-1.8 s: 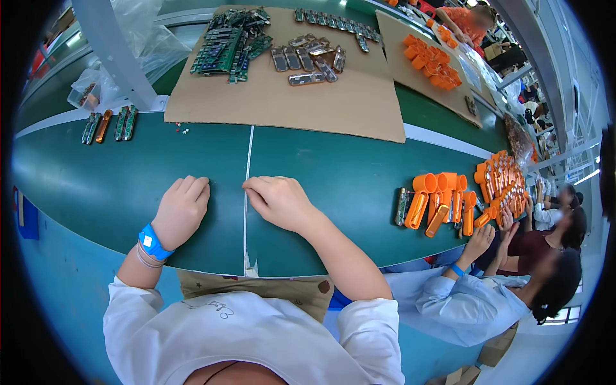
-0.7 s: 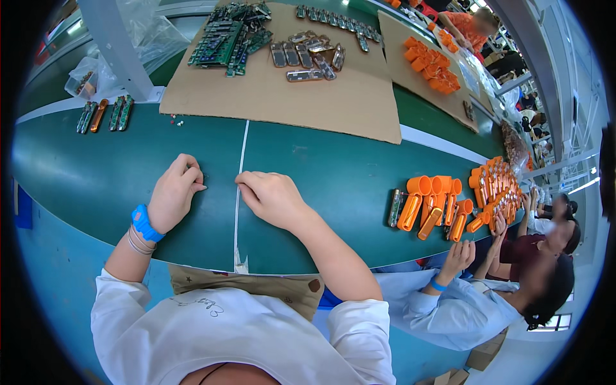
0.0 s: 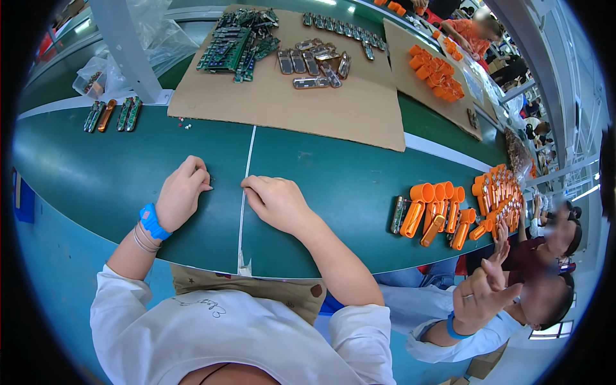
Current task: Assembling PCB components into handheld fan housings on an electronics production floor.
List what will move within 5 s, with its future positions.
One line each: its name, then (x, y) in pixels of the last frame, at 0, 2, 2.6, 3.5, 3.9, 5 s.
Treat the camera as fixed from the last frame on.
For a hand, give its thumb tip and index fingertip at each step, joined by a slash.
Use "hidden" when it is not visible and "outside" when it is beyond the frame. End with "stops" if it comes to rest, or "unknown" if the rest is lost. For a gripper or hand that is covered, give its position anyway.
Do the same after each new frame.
left hand: (206, 188)/(201, 183) (210, 194)/(213, 176) (212, 198)/(212, 183) (212, 195)/(216, 175) (210, 193)/(214, 178) (210, 193)/(209, 185)

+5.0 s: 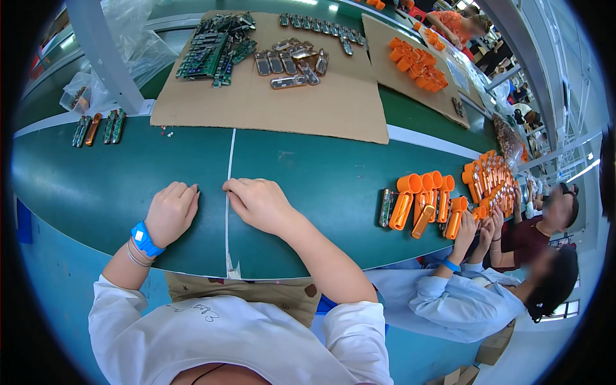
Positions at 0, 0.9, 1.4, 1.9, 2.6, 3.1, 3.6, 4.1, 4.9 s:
left hand: (195, 198)/(194, 191) (196, 193)/(197, 184) (188, 196)/(191, 188) (191, 193)/(194, 185) (187, 199)/(195, 182) (189, 198)/(199, 181) (191, 198)/(199, 177) (192, 202)/(198, 181) (194, 201)/(203, 185)

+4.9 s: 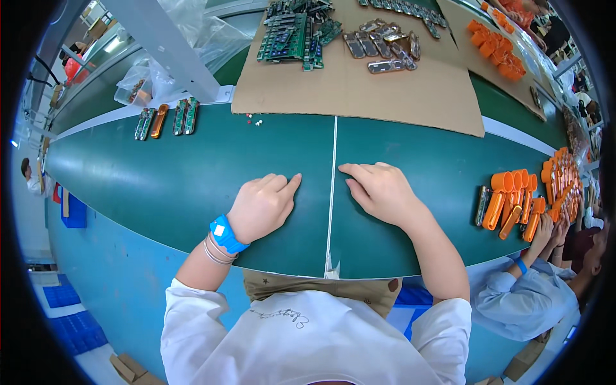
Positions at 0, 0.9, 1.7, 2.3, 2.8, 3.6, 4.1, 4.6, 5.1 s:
left hand: (288, 194)/(300, 178) (281, 186)/(284, 177) (285, 183)/(286, 177) (285, 180)/(283, 176) (287, 175)/(286, 175) (292, 187)/(292, 177) (287, 188)/(286, 182) (286, 186)/(284, 179) (289, 186)/(291, 176)
right hand: (352, 184)/(346, 172) (337, 181)/(336, 171) stops

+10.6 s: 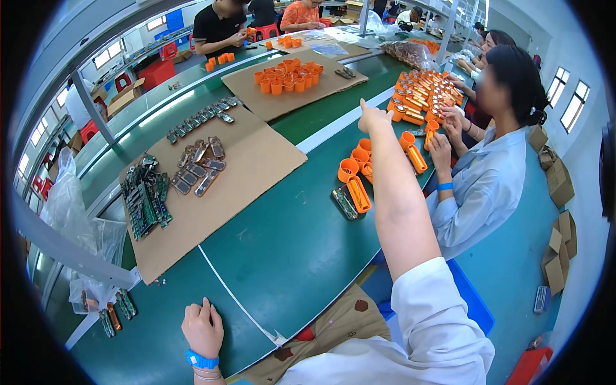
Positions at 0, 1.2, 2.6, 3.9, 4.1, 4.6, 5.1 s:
left hand: (210, 309)/(207, 304) (210, 312)/(205, 304) (207, 310)/(204, 307) (185, 303)/(163, 287) (178, 301)/(158, 287) (172, 307)/(159, 285) (175, 308)/(166, 289)
right hand: (368, 122)/(362, 100) (309, 109)/(297, 91) (255, 270)/(244, 266) (462, 142)/(461, 140) (449, 143)/(449, 146) (439, 138)/(441, 144) (430, 139)/(432, 145)

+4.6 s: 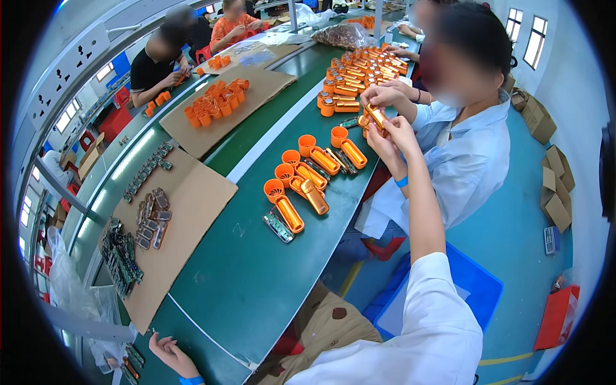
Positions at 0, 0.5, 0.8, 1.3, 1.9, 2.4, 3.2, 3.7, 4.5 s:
pair of shiny copper-orange fan handle covers: (373, 118) (364, 122) (354, 116) (207, 210) (177, 378) (179, 379) (181, 377) (180, 374) outside
left hand: (171, 349)/(154, 333) (173, 349)/(160, 335) (174, 346)/(162, 333) (181, 354)/(165, 343) (189, 363)/(191, 335) (191, 364)/(193, 336) (190, 364)/(194, 337) (190, 364)/(184, 337) (145, 379)/(140, 377)
right hand: (382, 120)/(388, 125) (369, 126)/(375, 131) (367, 121)/(369, 120) (272, 198)/(271, 181) (228, 355)/(224, 344) (234, 356)/(228, 345) (231, 355)/(228, 349) (225, 355)/(225, 352) (241, 316)/(232, 301)

